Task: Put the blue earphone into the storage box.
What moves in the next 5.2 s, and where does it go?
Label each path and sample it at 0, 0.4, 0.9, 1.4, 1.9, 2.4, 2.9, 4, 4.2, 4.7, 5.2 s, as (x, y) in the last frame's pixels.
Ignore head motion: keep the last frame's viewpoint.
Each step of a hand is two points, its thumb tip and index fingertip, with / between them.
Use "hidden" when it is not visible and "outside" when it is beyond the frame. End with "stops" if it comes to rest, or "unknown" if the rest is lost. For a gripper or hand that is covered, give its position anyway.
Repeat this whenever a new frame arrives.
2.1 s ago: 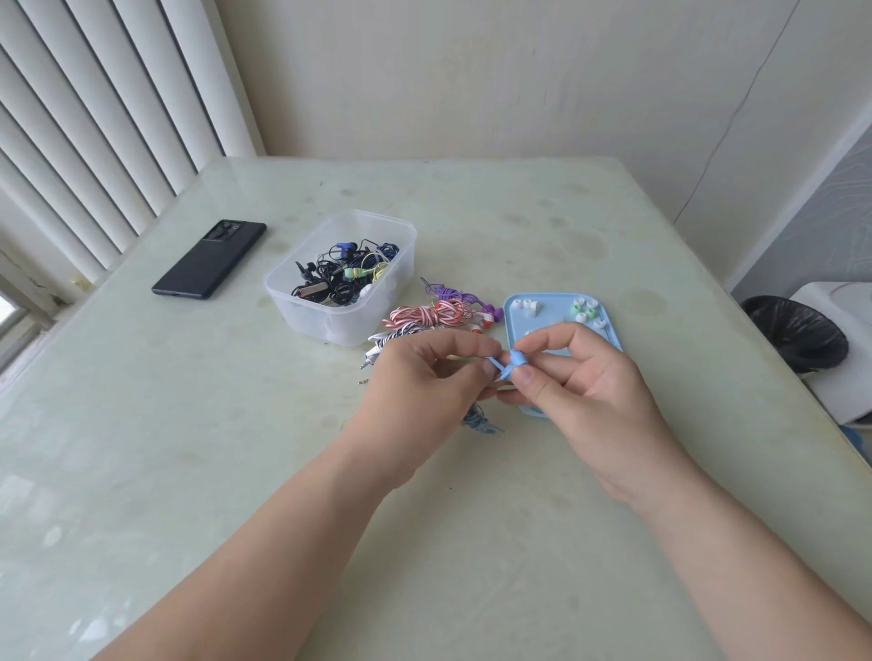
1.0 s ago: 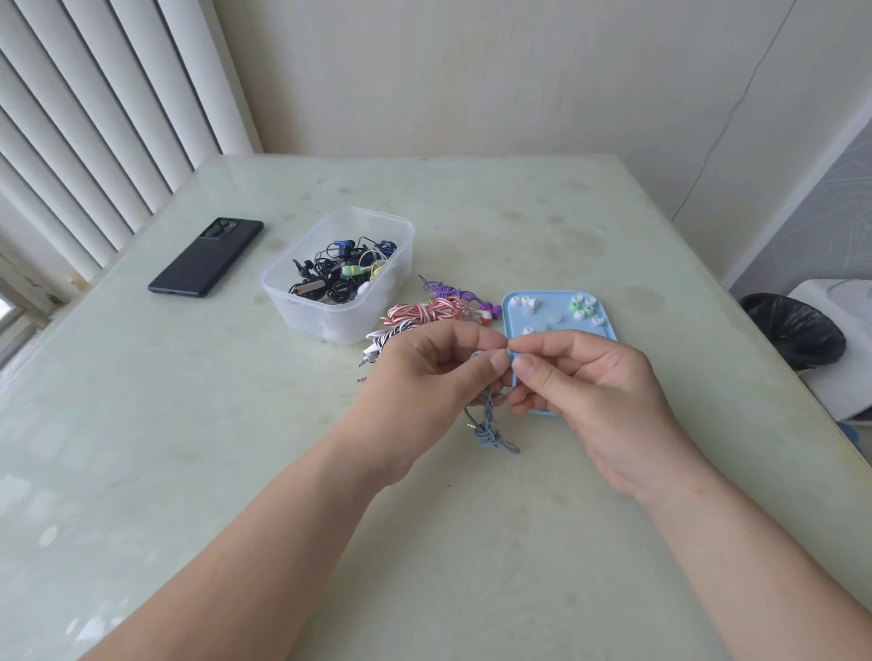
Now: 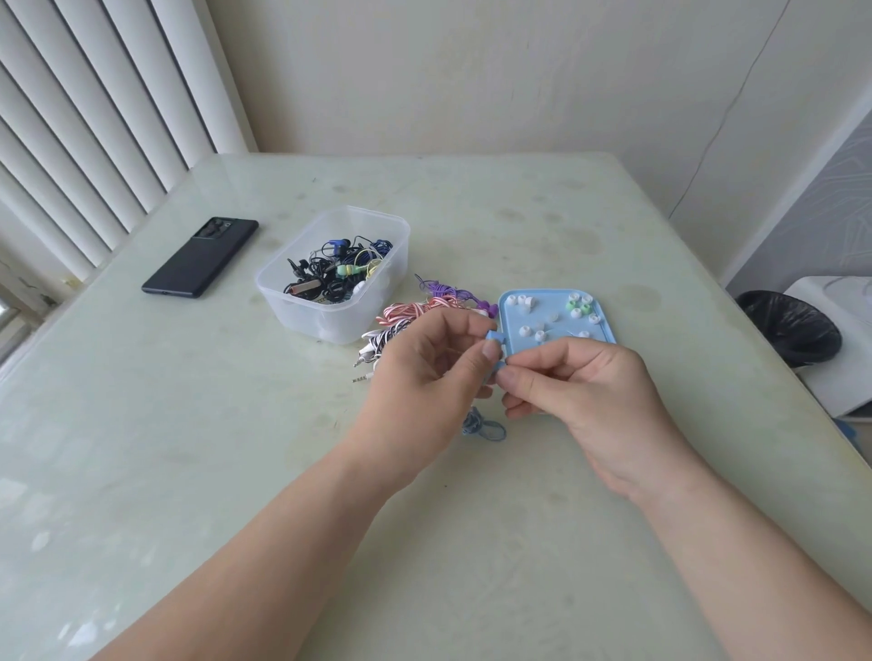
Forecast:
left hand: (494, 346)/(497, 340) (489, 357)/(494, 351) (489, 357)/(505, 346) (493, 356)/(506, 348) (492, 357)/(505, 349) (491, 356)/(499, 347) (492, 359)/(504, 353) (495, 361)/(511, 361) (492, 358)/(505, 358) (494, 356)/(504, 351) (491, 352)/(501, 346)
right hand: (505, 379)/(509, 369) (599, 320)/(592, 304) (635, 315)/(608, 302) (614, 338)/(602, 336) (608, 344)/(597, 344) (520, 374)/(519, 360) (524, 370)/(520, 353) (525, 370)/(517, 357) (527, 363)/(517, 348) (521, 358)/(515, 340) (520, 357)/(512, 347)

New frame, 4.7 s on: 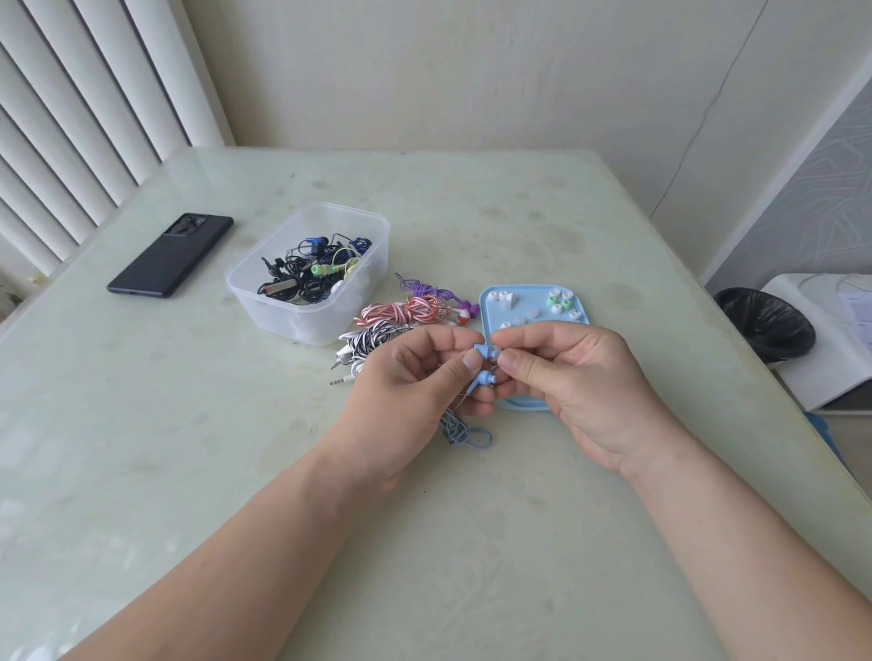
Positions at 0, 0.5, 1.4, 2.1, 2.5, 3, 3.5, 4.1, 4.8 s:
blue earphone: (465, 409) (464, 408) (466, 407) (463, 405) (461, 403) (462, 406) (472, 406) (471, 401) (472, 392)
light blue ear tip: (496, 353) (489, 348) (487, 348) (482, 338) (473, 335) stops
light blue ear tip: (536, 315) (536, 315) (536, 315) (536, 315) (536, 315) (536, 315) (536, 315) (523, 297) (495, 345)
left hand: (473, 358)/(484, 353) (470, 354)/(481, 347) (469, 352)/(479, 347) (462, 346)/(468, 340) (459, 345)/(462, 337) (461, 348)/(465, 336) (478, 365)/(476, 339) (481, 366)/(474, 336) (478, 361)/(467, 333)
right hand: (501, 360)/(495, 341) (499, 358)/(492, 349) (493, 355)/(492, 356) (506, 349)/(492, 336) (496, 354)/(480, 334) (588, 307)/(572, 296) (567, 301)/(556, 299) (532, 300)/(534, 293) (500, 354)/(496, 341)

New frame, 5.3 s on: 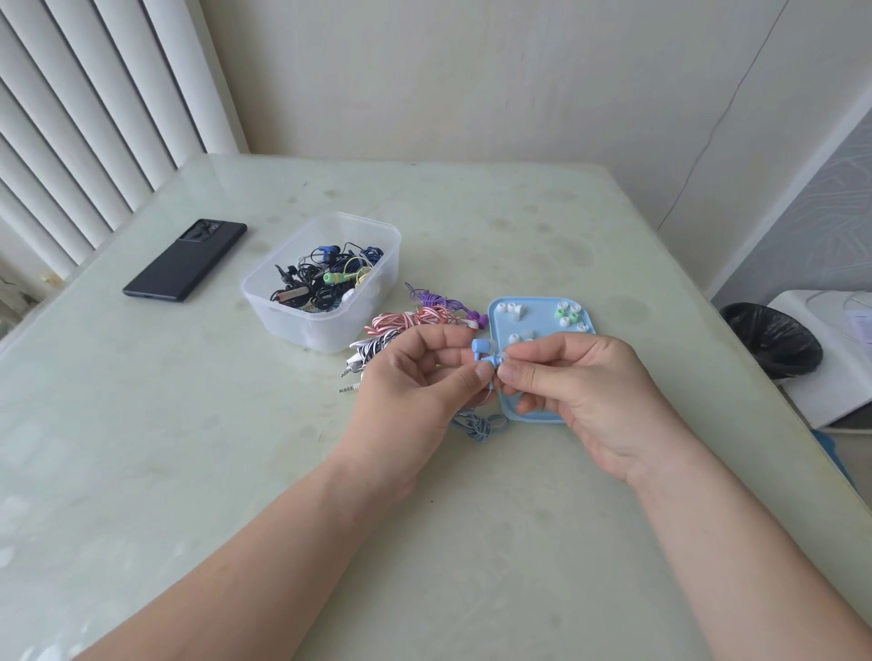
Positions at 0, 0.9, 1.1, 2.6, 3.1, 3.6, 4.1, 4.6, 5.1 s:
blue earphone: (478, 405) (476, 402) (478, 404) (481, 408) (479, 404) (461, 378) (483, 357) (434, 290) hidden
light blue ear tip: (481, 346) (466, 341) (470, 342) (476, 355) (471, 349) (442, 320) (457, 351) hidden hidden
light blue ear tip: (500, 361) (485, 351) (489, 352) (498, 367) (498, 360) (473, 329) hidden hidden hidden
left hand: (484, 370)/(473, 345) (472, 361)/(460, 345) (475, 364)/(464, 344) (484, 374)/(472, 352) (484, 370)/(470, 345) (456, 344)/(449, 314) (458, 365)/(470, 350) (442, 322)/(425, 280) (336, 295)/(323, 297)
right hand: (500, 375)/(506, 360) (498, 357)/(492, 346) (497, 362)/(497, 348) (506, 371)/(505, 361) (510, 360)/(499, 353) (467, 430)/(471, 382) (483, 375)/(493, 375) (456, 307)/(439, 323) (412, 280)/(404, 295)

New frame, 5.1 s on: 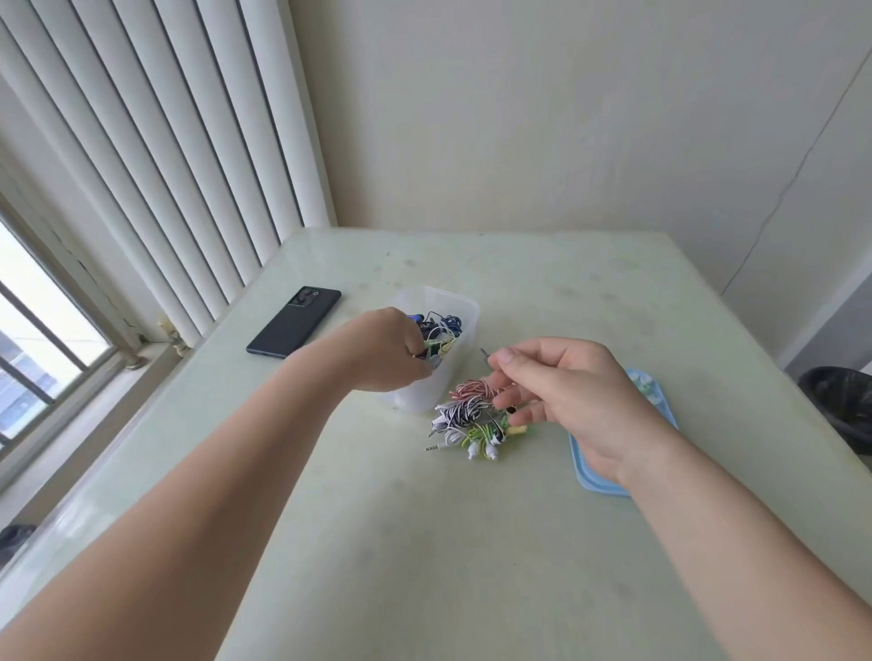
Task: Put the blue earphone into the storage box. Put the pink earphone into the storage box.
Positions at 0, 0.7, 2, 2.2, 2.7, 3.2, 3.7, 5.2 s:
pink (red-and-white) earphone: (471, 391) (502, 385) (555, 394) (517, 423) (558, 472) (534, 457) (517, 446) (551, 454)
left hand: (427, 364)/(414, 364) (471, 389)/(476, 390) (564, 383)/(592, 382) (573, 409)/(537, 411) (585, 459)/(604, 453) (563, 427)/(569, 418) (553, 413)/(549, 400) (579, 435)/(581, 436)
right hand: (500, 358)/(492, 370) (544, 388)/(536, 398) (598, 419)/(576, 416) (595, 444)/(574, 444) (600, 457)/(597, 452) (632, 476)/(608, 425) (612, 442)/(595, 438) (599, 454)/(595, 446)

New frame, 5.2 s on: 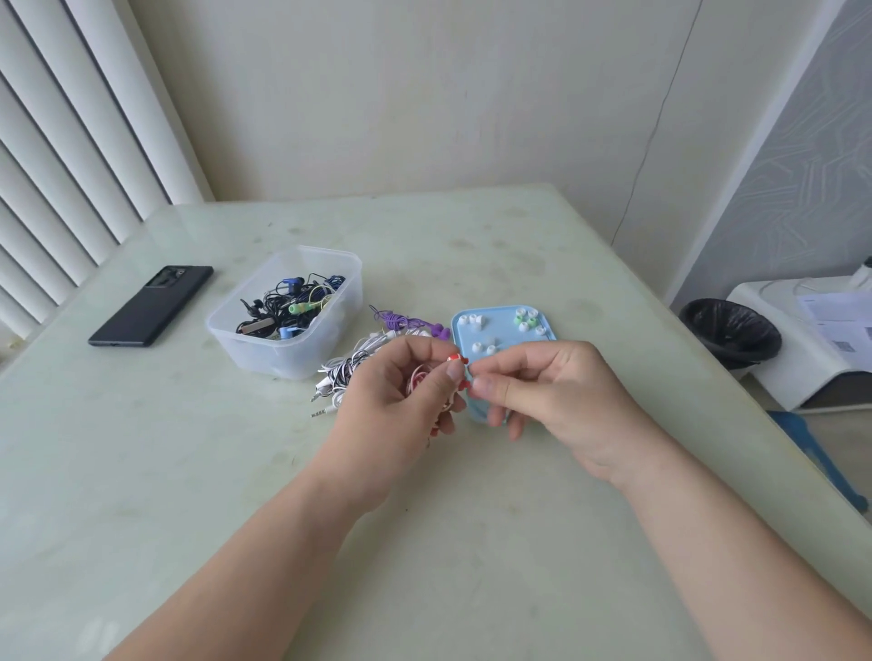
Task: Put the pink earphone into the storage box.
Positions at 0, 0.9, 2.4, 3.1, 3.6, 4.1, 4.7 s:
pink (red-and-white) earphone: (436, 393) (449, 410) (447, 418) (446, 418) (446, 416) (446, 409) (440, 406)
white ear tip: hidden (527, 339) (485, 359) (487, 365) (479, 356) (466, 342) (453, 338)
left hand: (457, 365)/(459, 367) (471, 362)/(479, 355) (472, 365)/(480, 369) (475, 370)/(482, 372) (472, 363)/(476, 364) (459, 365)/(458, 336) (448, 355)/(451, 340)
right hand: (480, 381)/(475, 374) (527, 336)/(528, 339) (491, 364)/(478, 361) (493, 371)/(492, 365) (489, 360)/(481, 354) (523, 336)/(514, 331) (497, 355)/(502, 356)

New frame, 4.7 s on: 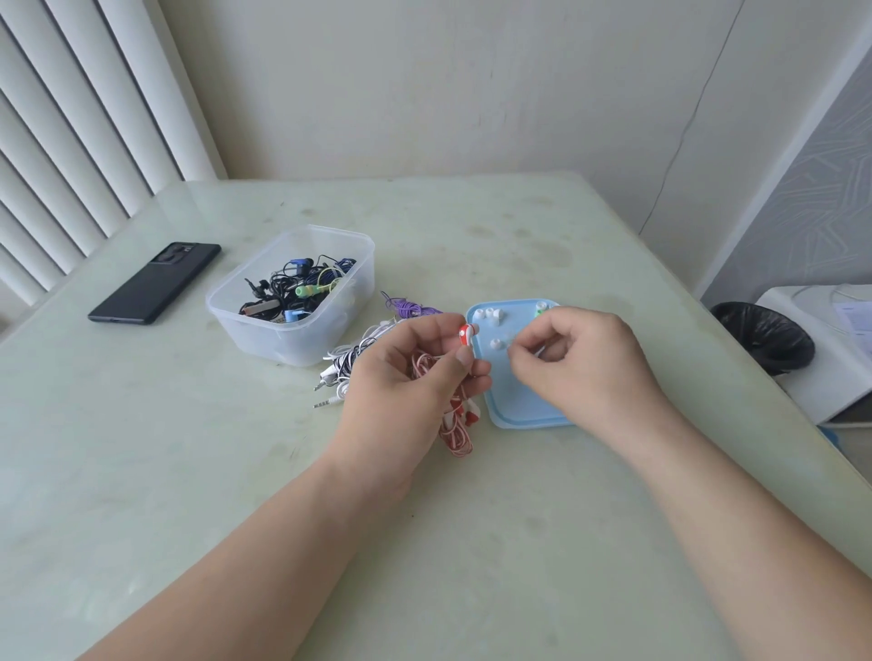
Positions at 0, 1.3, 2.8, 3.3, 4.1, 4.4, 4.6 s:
white ear tip: (471, 330) (447, 345) hidden hidden hidden hidden hidden
white ear tip: hidden (504, 390) (480, 350) (481, 355) (493, 375) (497, 371) (499, 367)
left hand: (465, 348)/(469, 331) (460, 352)/(463, 344) (470, 366)/(480, 362) (480, 367)/(483, 364) (492, 394)/(487, 390) (492, 391)/(490, 383) (490, 386)/(490, 379)
right hand: (518, 350)/(523, 352) (485, 376)/(490, 394) (487, 354)/(481, 356) (487, 359)/(488, 364) (496, 386)/(494, 386) (498, 382)/(496, 379) (505, 378)/(497, 376)

